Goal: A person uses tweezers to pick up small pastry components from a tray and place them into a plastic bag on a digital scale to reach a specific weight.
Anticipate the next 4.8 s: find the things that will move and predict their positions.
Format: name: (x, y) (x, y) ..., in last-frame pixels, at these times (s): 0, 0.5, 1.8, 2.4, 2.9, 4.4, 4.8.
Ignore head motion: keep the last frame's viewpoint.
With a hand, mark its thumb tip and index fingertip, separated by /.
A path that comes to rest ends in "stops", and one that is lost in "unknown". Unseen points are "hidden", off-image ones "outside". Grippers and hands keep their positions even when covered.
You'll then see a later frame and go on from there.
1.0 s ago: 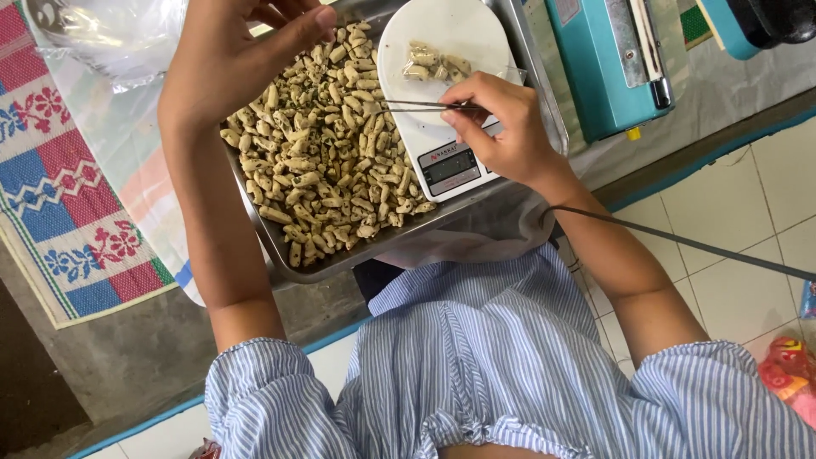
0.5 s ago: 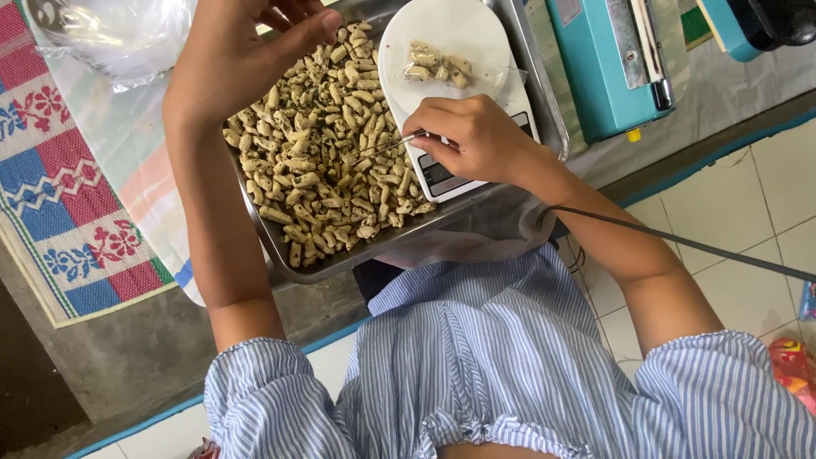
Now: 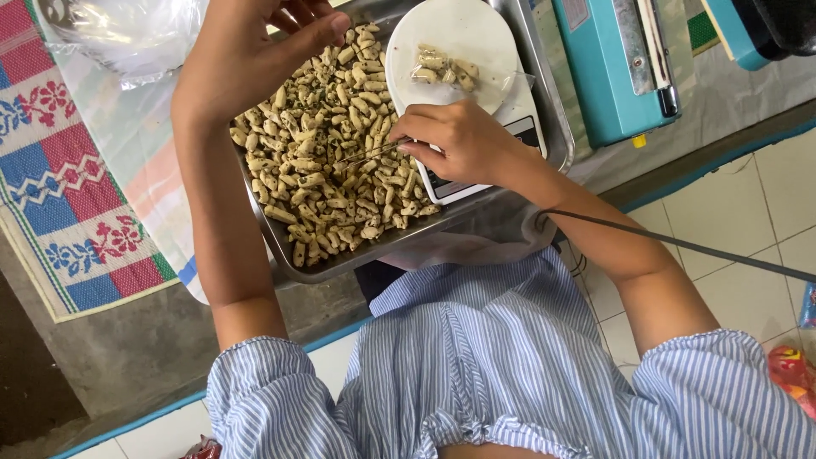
metal tweezers: (380, 150) (431, 89) outside outside (381, 93) (582, 102) (579, 111)
left hand: (345, 23)/(332, 23) (343, 21)/(332, 11) outside (380, 16)/(372, 36) (261, 20)/(252, 28) (353, 42)/(364, 14) (370, 47)/(381, 21)
right hand: (401, 145)/(392, 140) (430, 104)/(432, 93) unknown

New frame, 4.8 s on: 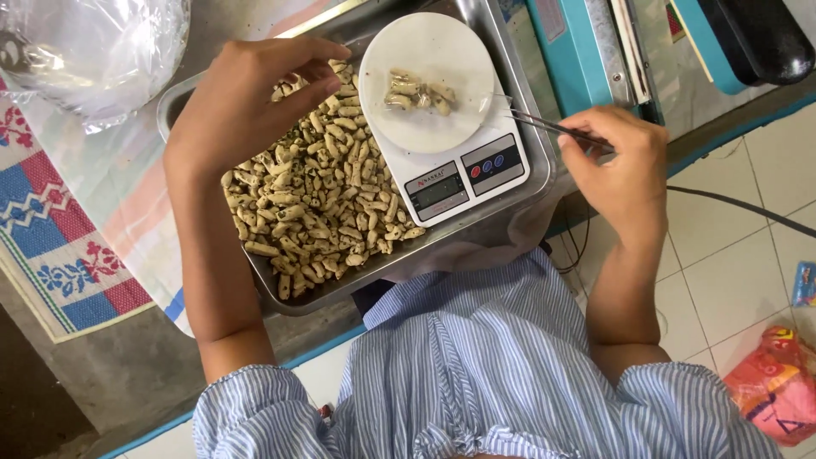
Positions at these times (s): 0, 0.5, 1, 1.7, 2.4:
metal tweezers: (561, 130) (487, 113) (465, 111) stops
left hand: (338, 85)/(347, 57) (348, 119)/(374, 101) (363, 132)/(401, 103) stops
right hand: (565, 134)/(560, 128) (501, 124)/(498, 106) (480, 120)/(473, 100) (477, 116)/(471, 100) (476, 123)/(475, 103)

